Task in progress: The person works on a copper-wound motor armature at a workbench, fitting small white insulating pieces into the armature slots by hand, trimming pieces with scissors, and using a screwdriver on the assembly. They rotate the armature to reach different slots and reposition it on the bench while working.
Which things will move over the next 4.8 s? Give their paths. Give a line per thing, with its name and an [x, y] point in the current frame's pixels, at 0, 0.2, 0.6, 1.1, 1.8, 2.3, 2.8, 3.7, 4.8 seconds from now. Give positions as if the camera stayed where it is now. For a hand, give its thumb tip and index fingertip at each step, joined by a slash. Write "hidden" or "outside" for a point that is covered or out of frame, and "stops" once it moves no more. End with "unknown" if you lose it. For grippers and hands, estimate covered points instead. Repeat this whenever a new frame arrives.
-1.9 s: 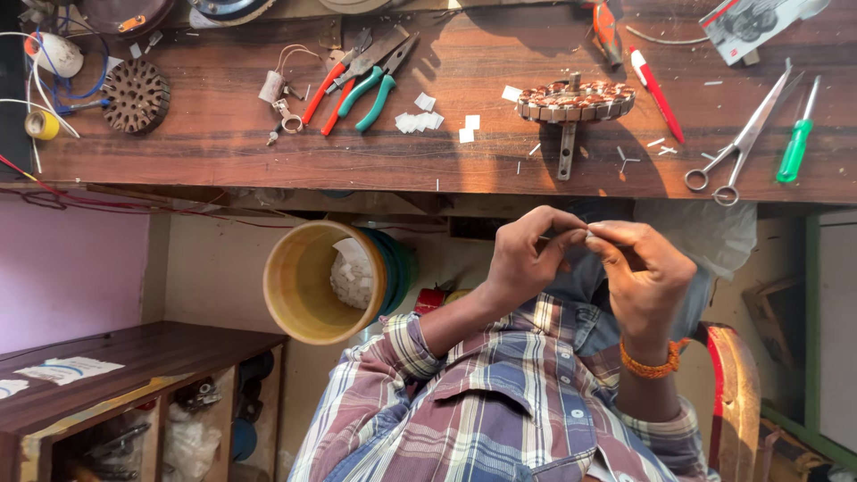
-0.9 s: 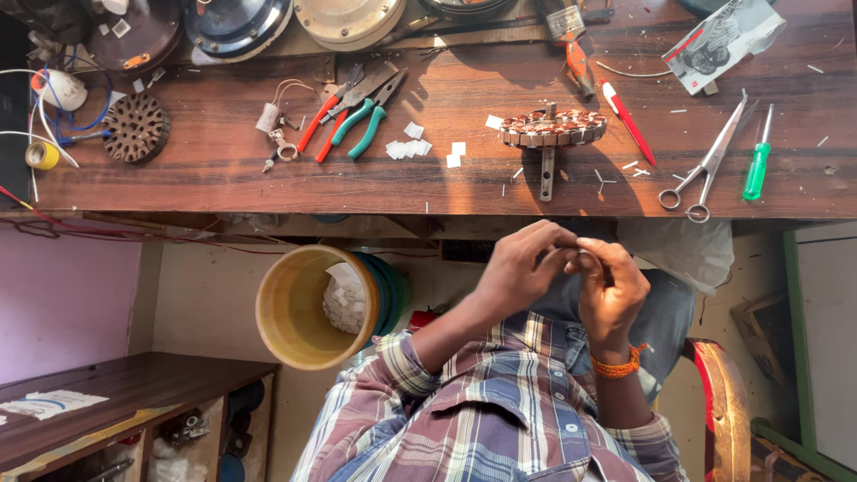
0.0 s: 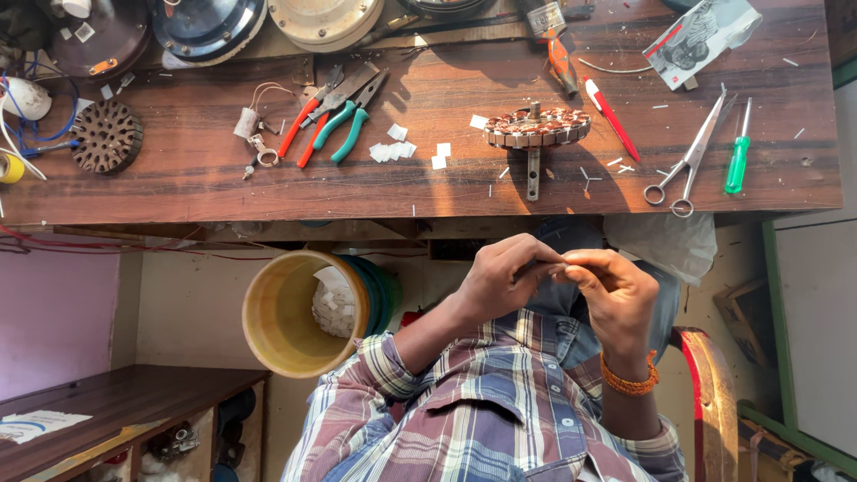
copper-wound motor armature: [537, 130] [537, 130] [537, 130] [537, 130] [537, 130] [549, 115] [550, 112] [545, 99] [554, 109]
small white insulating piece: [562, 264] [562, 268] [562, 276] [561, 286] [605, 304] [606, 289] [631, 209] [552, 130] [565, 113]
left hand: [556, 267]/[556, 258] [552, 260]/[552, 250] [549, 261]/[555, 249] [554, 291]/[547, 284] [533, 220]/[532, 156] [531, 127]/[531, 64] [536, 129]/[532, 53] [549, 126]/[555, 61] [561, 134]/[572, 89]
right hand: [572, 266]/[572, 254] [565, 257]/[564, 250] [563, 260]/[567, 254] [569, 284]/[564, 284] [609, 302]/[603, 300] [613, 291]/[619, 282] [629, 203]/[641, 208] [552, 127]/[564, 125] [578, 124]/[578, 111]

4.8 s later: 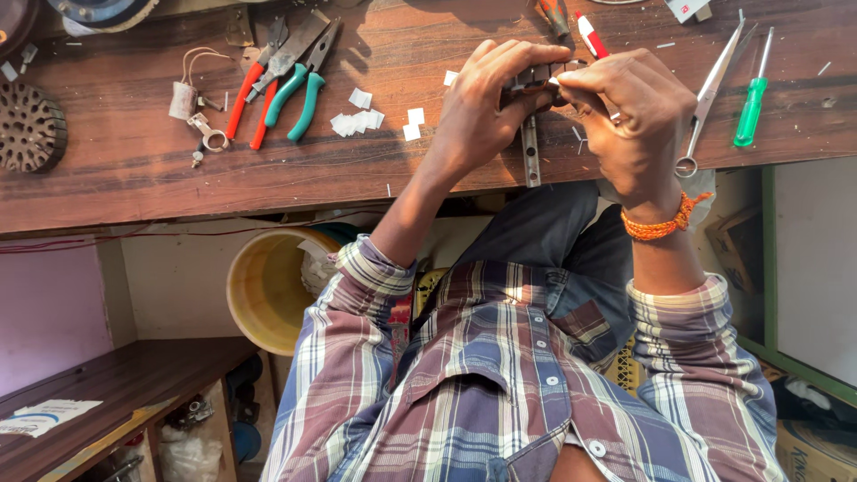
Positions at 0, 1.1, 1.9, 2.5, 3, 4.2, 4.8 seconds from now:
copper-wound motor armature: [541, 78] [540, 97] [534, 119] [534, 114] [535, 126] [547, 70] [568, 72]
small white insulating piece: [554, 82] [549, 110] [550, 129] [547, 132] [549, 142] hidden hidden
left hand: [550, 102]/[563, 48] [544, 117]/[552, 75] [546, 145]/[538, 89] [547, 136]/[527, 108] [547, 150]/[530, 130] [551, 100]/[533, 64] [538, 156]/[609, 41]
right hand: [570, 93]/[570, 81] [567, 131]/[553, 113] [548, 135]/[559, 94] [545, 139]/[557, 101] [547, 153]/[558, 127] [755, 105]/[771, 85] [740, 111]/[770, 96]

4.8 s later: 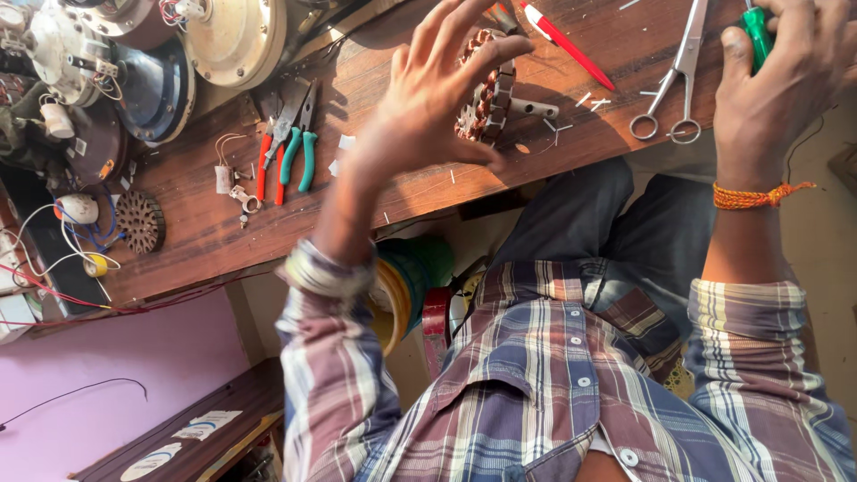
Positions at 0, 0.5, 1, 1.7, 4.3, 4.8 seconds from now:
copper-wound motor armature: [485, 88] [462, 94] [475, 104] [470, 105] [505, 133] [512, 113]
green-handled screwdriver: [755, 27] [760, 36] [700, 86] [520, 169] hidden [728, 31]
left hand: [496, 166]/[517, 46] [485, 156]/[458, 53] [506, 157]/[460, 54] [504, 165]/[474, 71] [517, 167]/[482, 140] [527, 135]/[507, 115]
right hand: [731, 55]/[760, 31] [739, 37]/[771, 24] [694, 80]/[696, 70] [514, 172]/[501, 138] unknown

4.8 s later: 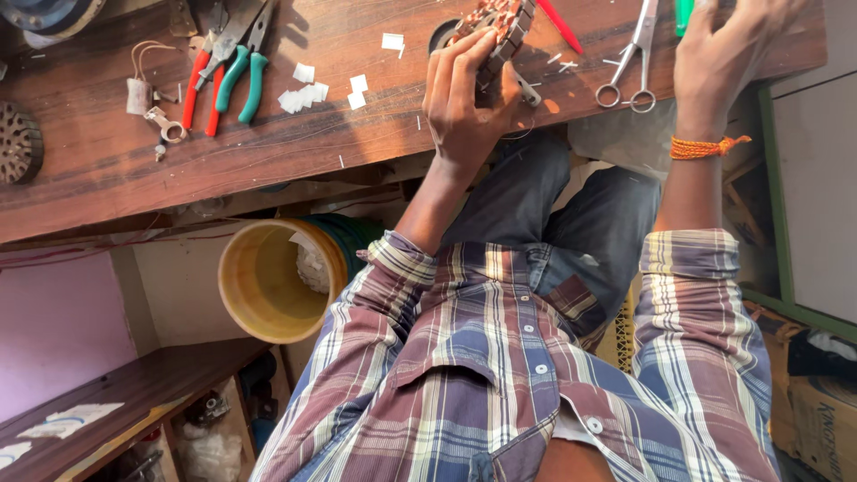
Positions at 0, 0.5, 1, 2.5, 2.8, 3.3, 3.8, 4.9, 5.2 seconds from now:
copper-wound motor armature: [493, 35] [497, 40] [503, 36] [507, 31] [502, 37] [493, 45] [450, 46] [574, 114] [503, 93]
dark metal ring stand: [449, 39] [449, 39] [449, 39] [449, 39] [449, 39] [449, 39] [449, 39] [438, 27] [406, 1]
left hand: [503, 66]/[490, 32] [503, 76]/[485, 52] [510, 67]/[493, 19] [532, 42]/[510, 18] [530, 81]/[499, 9] [478, 110]/[464, 55] [424, 12]/[408, 6] [461, 70]/[447, 10] [391, 97]/[371, 55]

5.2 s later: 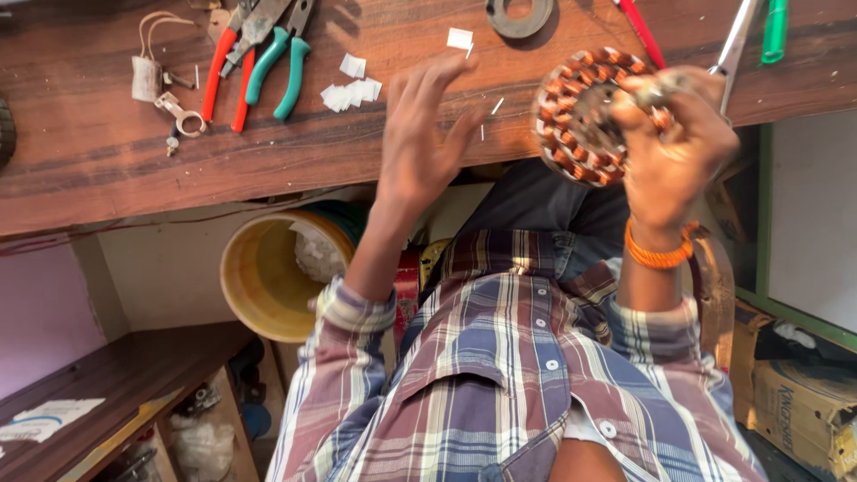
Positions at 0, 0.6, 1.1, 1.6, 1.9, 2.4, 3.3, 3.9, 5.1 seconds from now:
copper-wound motor armature: [599, 116] [534, 83] [534, 83] [534, 83] [534, 83] [532, 87] [533, 91] stops
left hand: [480, 114]/[468, 68] [487, 165]/[460, 99] [482, 170]/[490, 165] [491, 205]/[492, 200] [497, 193]/[498, 196] [549, 148]/[557, 131] [558, 151]/[568, 116] [560, 148]/[564, 124] [564, 151]/[561, 129]
right hand: [614, 103]/[634, 94] [611, 82]/[616, 70] [544, 160]/[553, 134] [505, 215]/[515, 206] [522, 209]/[538, 202] [613, 186]/[610, 192] [599, 165]/[601, 171] [591, 166]/[593, 171] [590, 160]/[596, 164]

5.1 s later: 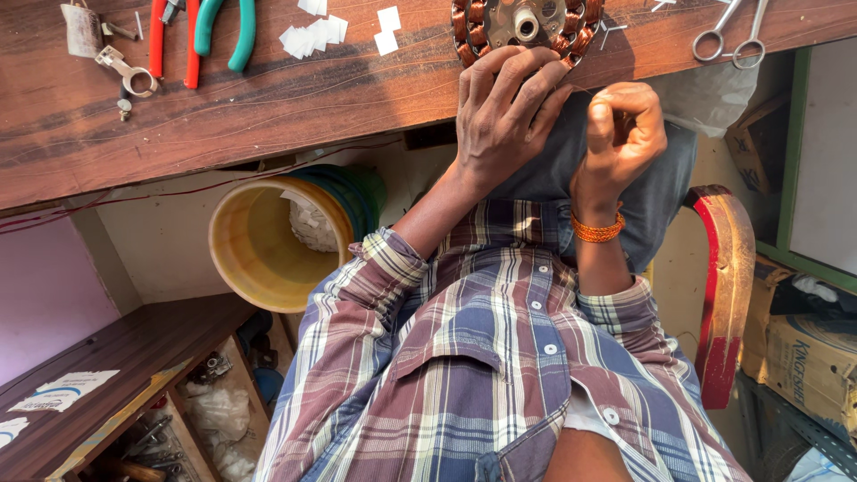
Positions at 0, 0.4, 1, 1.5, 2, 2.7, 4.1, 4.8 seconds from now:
left hand: [565, 89]/[562, 61] [564, 89]/[563, 60] [571, 89]/[561, 55] [560, 91]/[559, 78] [556, 93]/[555, 81] [557, 92]/[555, 85] [542, 100]/[553, 84] [540, 96]/[552, 83]
right hand: [598, 99]/[605, 105] [595, 108]/[608, 108] [587, 107]/[601, 109] [574, 113]/[587, 114] [583, 110]/[584, 118] [575, 153]/[584, 127] [541, 174]/[546, 128] [541, 170]/[542, 128]

